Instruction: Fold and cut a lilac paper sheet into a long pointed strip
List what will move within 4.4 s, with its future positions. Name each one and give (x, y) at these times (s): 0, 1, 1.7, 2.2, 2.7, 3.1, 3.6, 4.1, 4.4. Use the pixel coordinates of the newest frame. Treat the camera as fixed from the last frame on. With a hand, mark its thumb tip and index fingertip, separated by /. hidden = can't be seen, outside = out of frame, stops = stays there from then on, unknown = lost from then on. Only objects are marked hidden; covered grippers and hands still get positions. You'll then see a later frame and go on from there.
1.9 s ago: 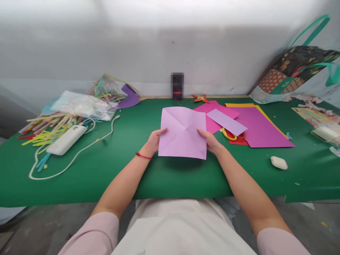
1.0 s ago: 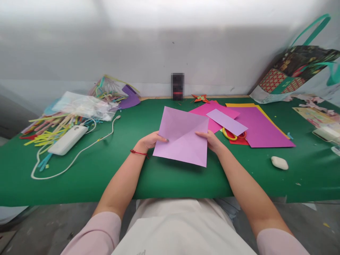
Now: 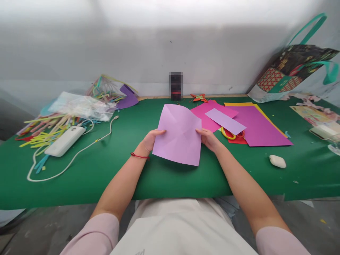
square lilac paper sheet: (178, 134) (176, 147) (181, 132) (181, 130) (177, 136) (177, 133) stops
left hand: (166, 133)/(173, 130) (163, 127)/(166, 129) (143, 119)/(150, 120) (169, 138)/(179, 134) (171, 153)/(177, 144) (173, 146)/(176, 143) (176, 146)/(177, 139) stops
right hand: (194, 129)/(192, 130) (191, 135)/(191, 135) (197, 129)/(198, 130) (199, 128)/(200, 124) (193, 154)/(181, 149) (185, 143)/(185, 148) (186, 143)/(179, 140) stops

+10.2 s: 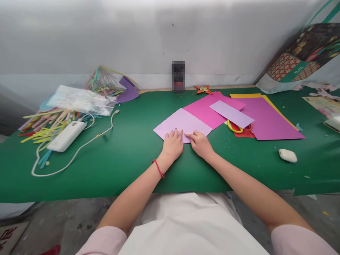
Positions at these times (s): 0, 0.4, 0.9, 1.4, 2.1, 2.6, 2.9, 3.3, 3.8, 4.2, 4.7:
right hand: (191, 137)/(184, 135) (185, 139)/(186, 134) (185, 140)/(185, 130) (192, 139)/(188, 130) (196, 139)/(192, 130) (200, 142)/(189, 132) (185, 146)/(183, 136) (184, 146)/(183, 136) (190, 141)/(184, 135) (184, 140)/(184, 131) (184, 140)/(183, 131)

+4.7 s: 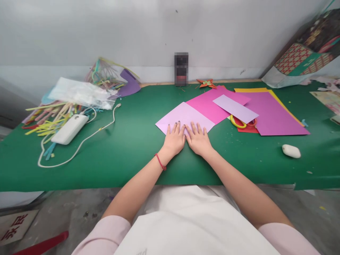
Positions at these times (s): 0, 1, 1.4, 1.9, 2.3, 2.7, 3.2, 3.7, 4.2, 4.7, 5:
left hand: (184, 135)/(184, 125) (177, 135)/(173, 126) (180, 136)/(174, 125) (173, 135)/(171, 126) (171, 136)/(170, 126) (172, 136)/(171, 126) (169, 136)/(171, 127) (166, 137)/(171, 128) (187, 135)/(185, 126) (184, 135)/(184, 126) (184, 134)/(185, 126)

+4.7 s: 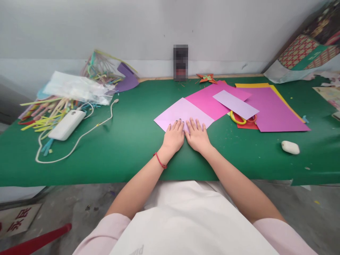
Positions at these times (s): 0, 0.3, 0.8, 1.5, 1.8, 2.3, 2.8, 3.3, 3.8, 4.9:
left hand: (182, 131)/(183, 122) (182, 130)/(183, 122) (182, 131)/(183, 121) (182, 131)/(184, 121) (183, 131)/(184, 121) (186, 131)/(184, 121) (185, 131)/(184, 121) (182, 131)/(178, 121) (167, 132)/(169, 123) (183, 143)/(180, 134)
right hand: (185, 131)/(185, 121) (185, 131)/(186, 121) (185, 131)/(185, 121) (191, 131)/(192, 120) (197, 131)/(198, 120) (197, 131)/(194, 121) (187, 116)/(188, 108) (185, 117)/(186, 110) stops

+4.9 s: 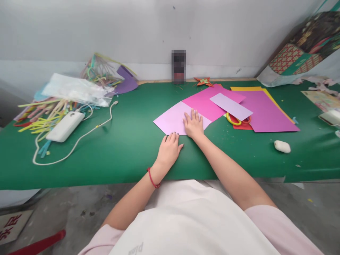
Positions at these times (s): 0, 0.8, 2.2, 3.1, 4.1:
square lilac paper sheet: (181, 119) (181, 119) (181, 119) (178, 140) (179, 130)
left hand: (181, 144)/(179, 135) (185, 146)/(180, 135) (173, 133)/(176, 134) (162, 122)/(166, 120) (175, 133)/(175, 123)
right hand: (183, 119)/(184, 113) (183, 119)/(185, 113) (228, 109)/(221, 107) (189, 127)/(190, 129) (210, 121)/(203, 113)

